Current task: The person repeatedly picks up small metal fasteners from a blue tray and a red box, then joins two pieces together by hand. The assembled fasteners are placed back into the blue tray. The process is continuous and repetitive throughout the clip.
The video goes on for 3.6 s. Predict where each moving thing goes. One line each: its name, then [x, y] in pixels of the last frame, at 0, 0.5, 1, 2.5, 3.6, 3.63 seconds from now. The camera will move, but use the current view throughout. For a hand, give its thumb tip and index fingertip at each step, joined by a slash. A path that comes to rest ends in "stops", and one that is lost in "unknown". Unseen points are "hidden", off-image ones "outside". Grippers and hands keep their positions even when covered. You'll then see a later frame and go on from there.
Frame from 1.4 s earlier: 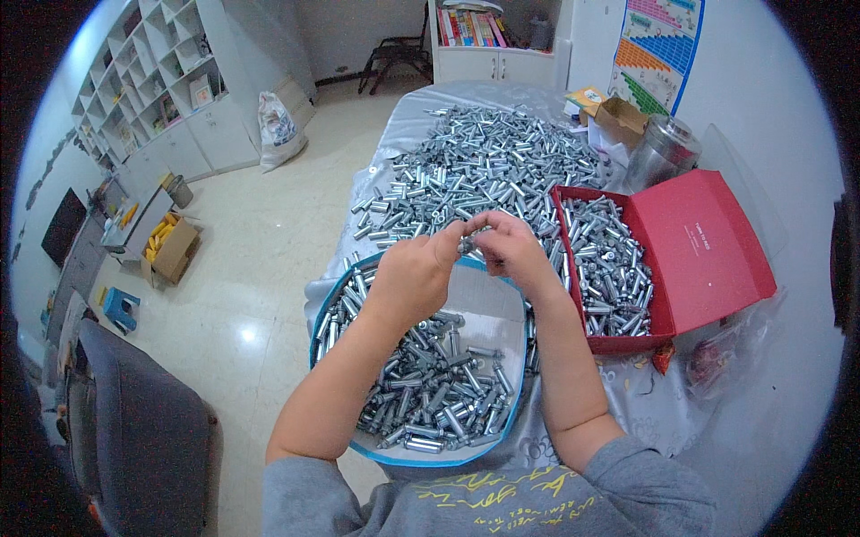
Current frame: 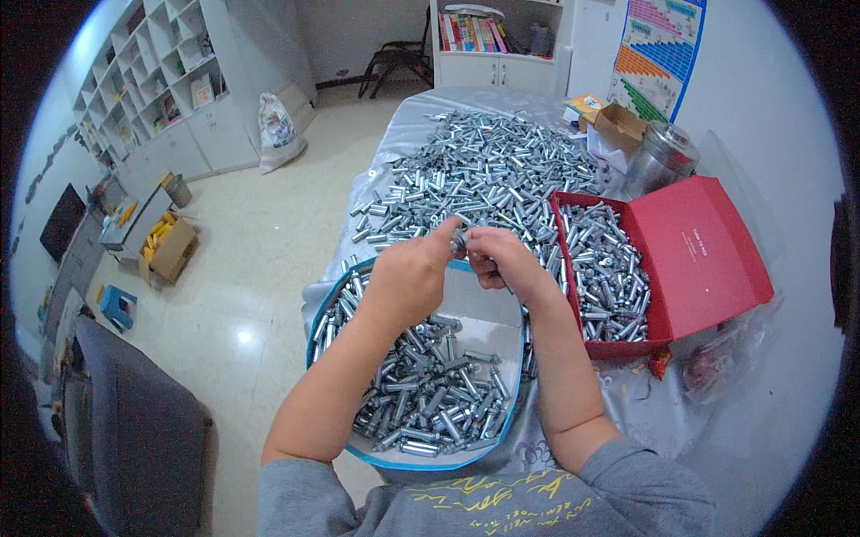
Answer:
right hand: [467, 238]/[468, 260] [462, 238]/[459, 258] [459, 245]/[456, 245] [463, 240]/[451, 239] [478, 226]/[469, 221] [474, 225]/[464, 222]

